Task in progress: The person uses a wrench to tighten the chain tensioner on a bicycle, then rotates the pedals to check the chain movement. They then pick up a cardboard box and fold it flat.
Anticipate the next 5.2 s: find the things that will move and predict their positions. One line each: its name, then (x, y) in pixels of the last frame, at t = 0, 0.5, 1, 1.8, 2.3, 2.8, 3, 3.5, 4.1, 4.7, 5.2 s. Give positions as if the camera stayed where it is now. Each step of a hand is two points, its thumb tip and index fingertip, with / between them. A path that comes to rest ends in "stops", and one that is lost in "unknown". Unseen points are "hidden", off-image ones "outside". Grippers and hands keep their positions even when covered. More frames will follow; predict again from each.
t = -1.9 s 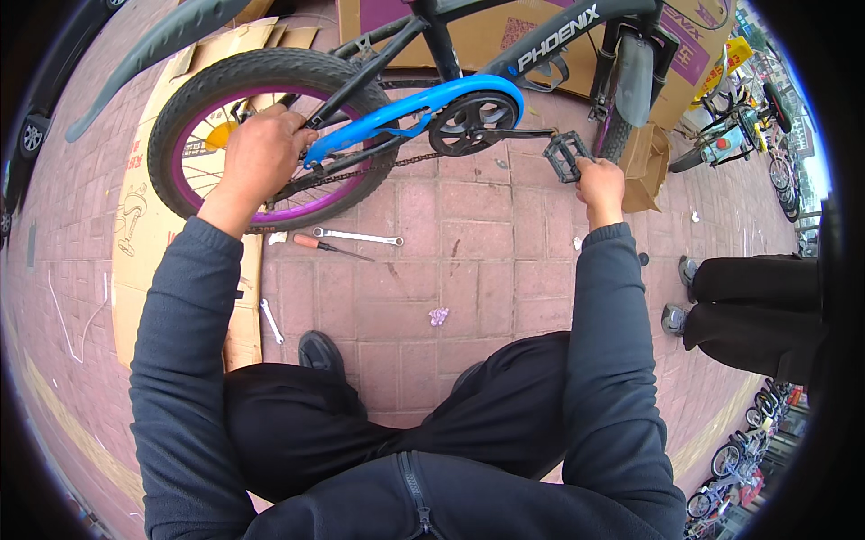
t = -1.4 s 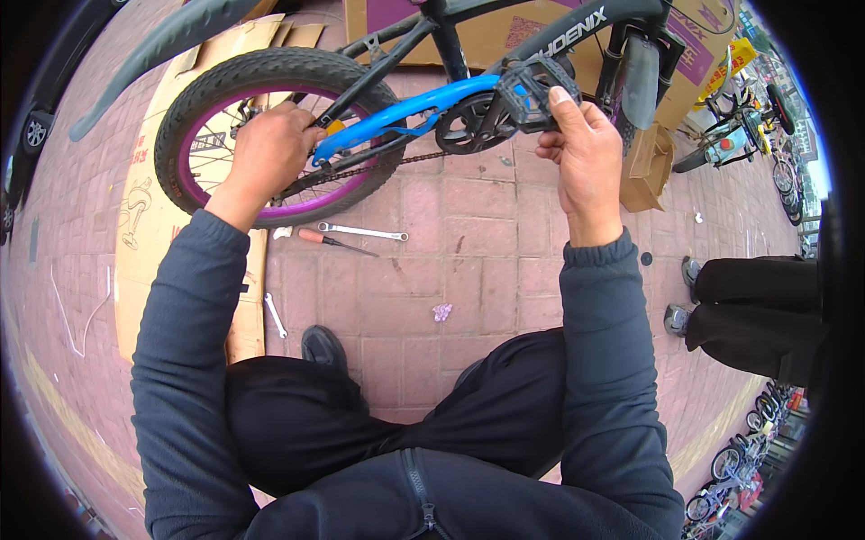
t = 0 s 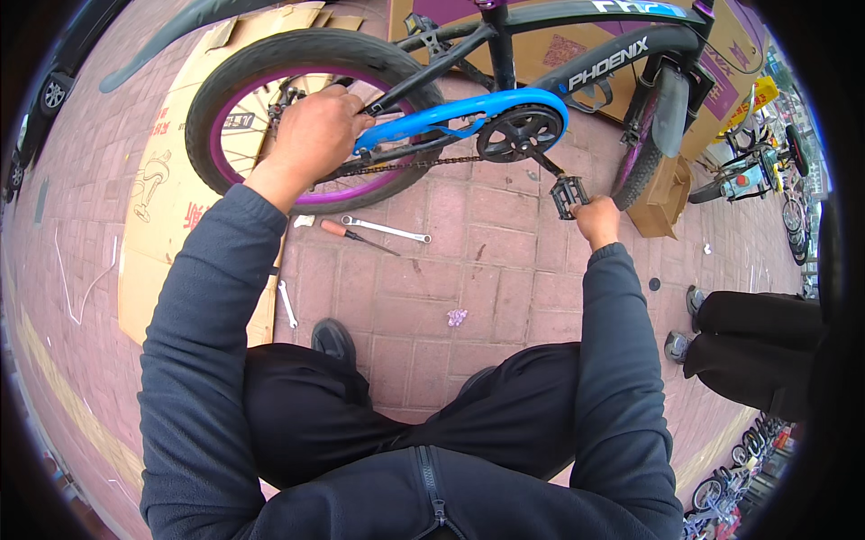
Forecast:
left hand: (368, 120)/(355, 116) (369, 120)/(357, 116) (369, 122)/(358, 116) (381, 137)/(376, 127) (417, 175)/(424, 183) (412, 166)/(422, 173) (414, 166)/(422, 174) (419, 166)/(423, 173) (418, 168)/(421, 172) (396, 172)/(403, 177) (402, 170)/(399, 177)
right hand: (573, 207)/(587, 208) (427, 229)/(421, 183) (431, 216)/(440, 170) (444, 163)/(437, 170) (442, 166)/(436, 171) (442, 164)/(437, 170) (442, 164)/(439, 171) (441, 163)/(440, 170) (440, 165)/(438, 172) (438, 166)/(437, 170) (422, 170)/(428, 170)

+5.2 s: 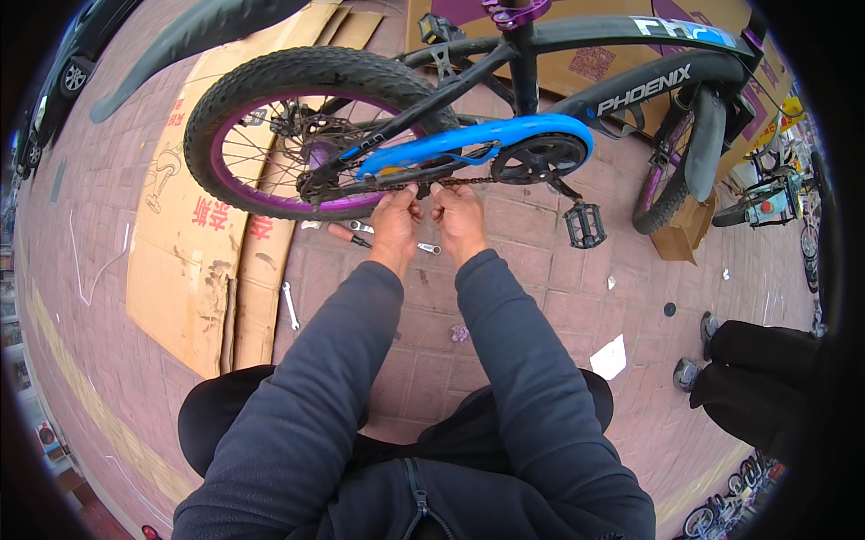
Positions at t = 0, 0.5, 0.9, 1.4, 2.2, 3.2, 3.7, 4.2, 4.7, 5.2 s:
black and blue Phoenix bicycle: (514, 126) (514, 126) (514, 126) (514, 126) (514, 126) (514, 126) (509, 129) (510, 122) (511, 119) (496, 115)
black bicycle pedal: (584, 225) (584, 225) (584, 225) (584, 225) (584, 225) (584, 225) (584, 222) (573, 223) (497, 234) (462, 186)
left hand: (412, 184)/(409, 191) (419, 186)/(416, 192) (429, 188)/(425, 188) (428, 186)/(427, 186) (261, 260)/(247, 253) (245, 285)/(240, 272) (328, 189)/(325, 174) (348, 161)/(327, 133) (350, 151)/(329, 134) (354, 146)/(330, 130)
right hand: (433, 184)/(440, 184) (452, 185)/(456, 187) (455, 182)/(460, 187) (457, 183)/(456, 186) (394, 252)/(388, 253) (304, 288)/(305, 279) (569, 237)/(614, 210) (561, 239)/(594, 227) (486, 245)/(511, 256) (484, 177)/(454, 200)

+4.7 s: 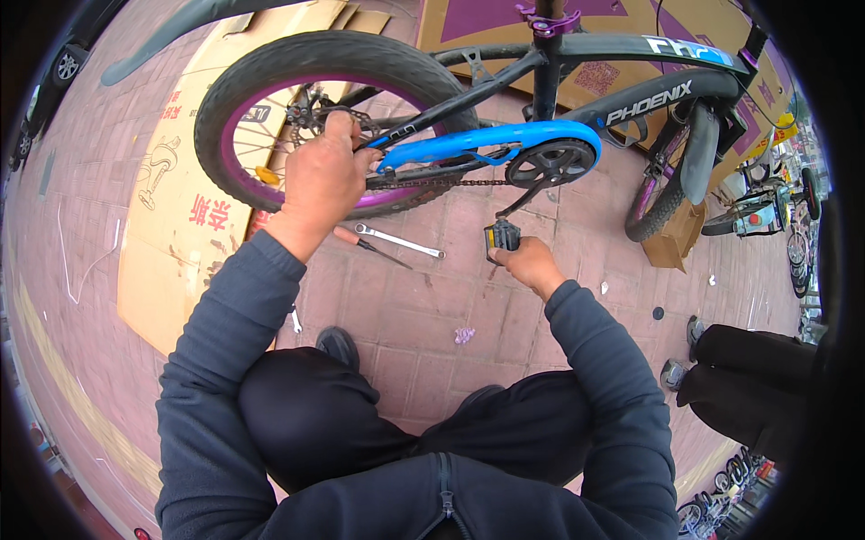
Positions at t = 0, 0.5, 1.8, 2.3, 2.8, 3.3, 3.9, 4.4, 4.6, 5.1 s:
black bicycle pedal: (501, 240) (483, 193) (656, 180) (602, 220) (478, 230) (545, 159) (636, 201) (488, 233) (463, 210) (656, 173)
right hand: (492, 251)/(513, 262) (506, 185)/(474, 206) (674, 186)/(669, 179) (601, 229)/(616, 223) (469, 250)/(492, 236) (566, 154)/(550, 152) (639, 211)/(651, 206) (482, 254)/(502, 241) (459, 219)/(468, 217) (672, 174)/(666, 180)

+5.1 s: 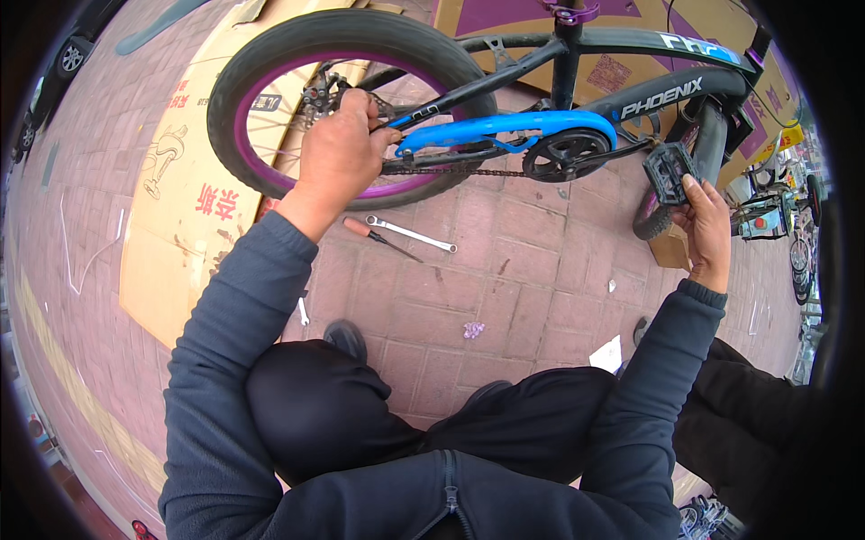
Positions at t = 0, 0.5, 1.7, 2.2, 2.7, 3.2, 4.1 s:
black bicycle pedal: (670, 173) (540, 235) (528, 236) (648, 146) (544, 239) (571, 143) (571, 143)
left hand: (394, 130)/(370, 112) (387, 131)/(366, 113) (389, 131)/(366, 111) (392, 128)/(368, 109) (386, 134)/(365, 116) (392, 150)/(371, 130) (250, 301)/(208, 303)
right hand: (685, 174)/(678, 180) (534, 255)/(557, 249) (522, 256)/(547, 251) (669, 154)/(656, 162) (542, 259)/(556, 272) (473, 314)/(489, 299) (436, 299)/(442, 288)

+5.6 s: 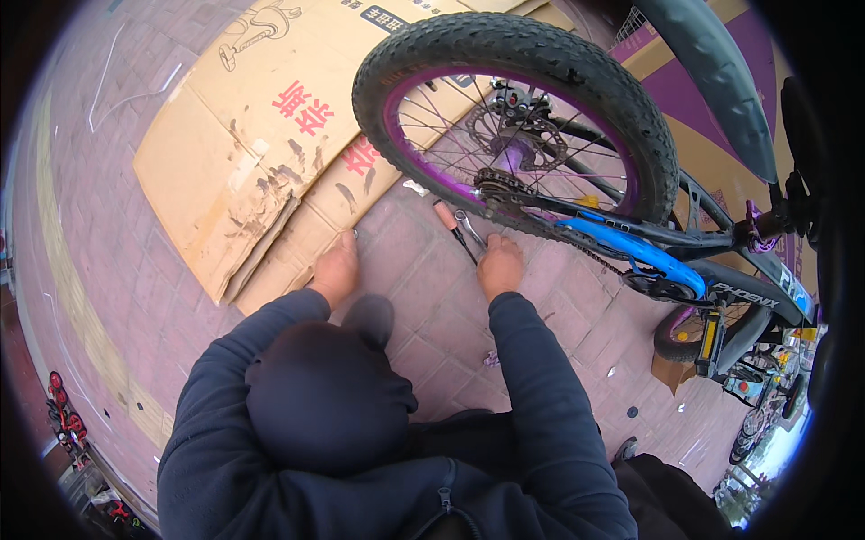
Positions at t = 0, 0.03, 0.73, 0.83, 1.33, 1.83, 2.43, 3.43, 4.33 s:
long silver ring wrench: (478, 240) (477, 242) (443, 277) (439, 282) (446, 287) (537, 298) (419, 483) hidden hidden
orange-handled screwdriver: (458, 235) (458, 235) (434, 252) (428, 257) (435, 264) (515, 302) (418, 468) hidden hidden
small silver open-end wrench: (353, 236) (353, 236) (367, 250) (371, 247) (419, 279) (529, 320) hidden hidden hidden
small brown cardboard box: (673, 371) (673, 371) (673, 371) (673, 371) (673, 371) (673, 371) (673, 371) (673, 371) (665, 397)
left hand: (348, 257)/(346, 235) (349, 256)/(348, 235) (357, 262)/(358, 243) (359, 263)/(362, 244) (410, 271)/(410, 243) (450, 296)/(475, 278) (546, 399)/(547, 395) (552, 365)/(560, 347) (580, 385)/(583, 348)
right hand: (486, 254)/(489, 241) (484, 254)/(486, 241) (435, 267)/(436, 253) (428, 271)/(426, 257) (429, 277)/(432, 266) (525, 330)/(528, 310) (414, 472)/(411, 469) (609, 412)/(616, 410) (671, 404)/(668, 410)

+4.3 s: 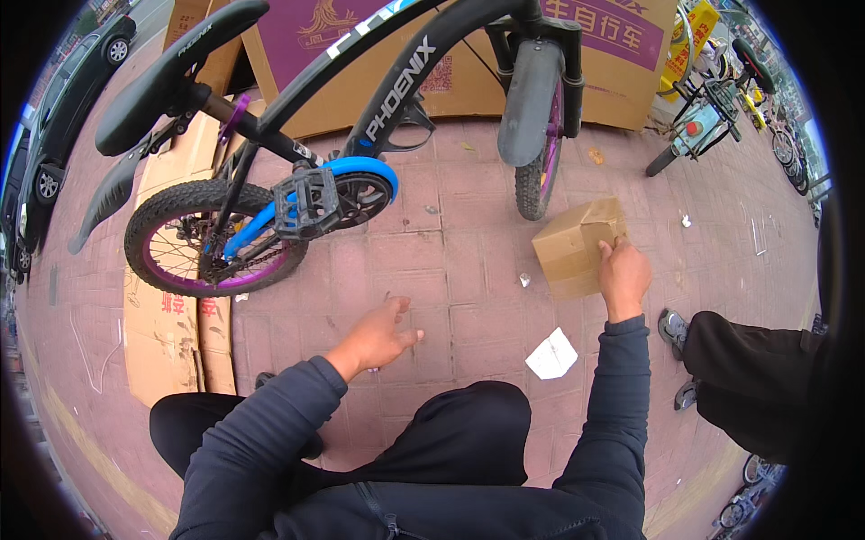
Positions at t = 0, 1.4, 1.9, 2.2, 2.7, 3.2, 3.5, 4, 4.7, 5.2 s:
small brown cardboard box: (581, 248) (422, 300) (424, 310) (405, 310) (407, 319) (452, 316) (445, 322) (454, 309) (429, 309) (450, 313)
left hand: (418, 333)/(405, 302) (396, 283)/(406, 258) (403, 272)/(399, 274) (391, 257)/(388, 272) (398, 281)/(415, 257) (429, 321)/(416, 300) (434, 309)/(423, 305) (425, 305)/(413, 308) (392, 263)/(403, 266) (378, 261)/(410, 282)
right hand: (600, 246)/(609, 253) (411, 253)/(433, 264) (419, 257)/(427, 263) (404, 257)/(426, 257) (416, 271)/(420, 264) (478, 263)/(480, 257) (482, 248)/(486, 245) (529, 248)/(539, 247) (402, 305)/(406, 259) (437, 281)/(452, 262)

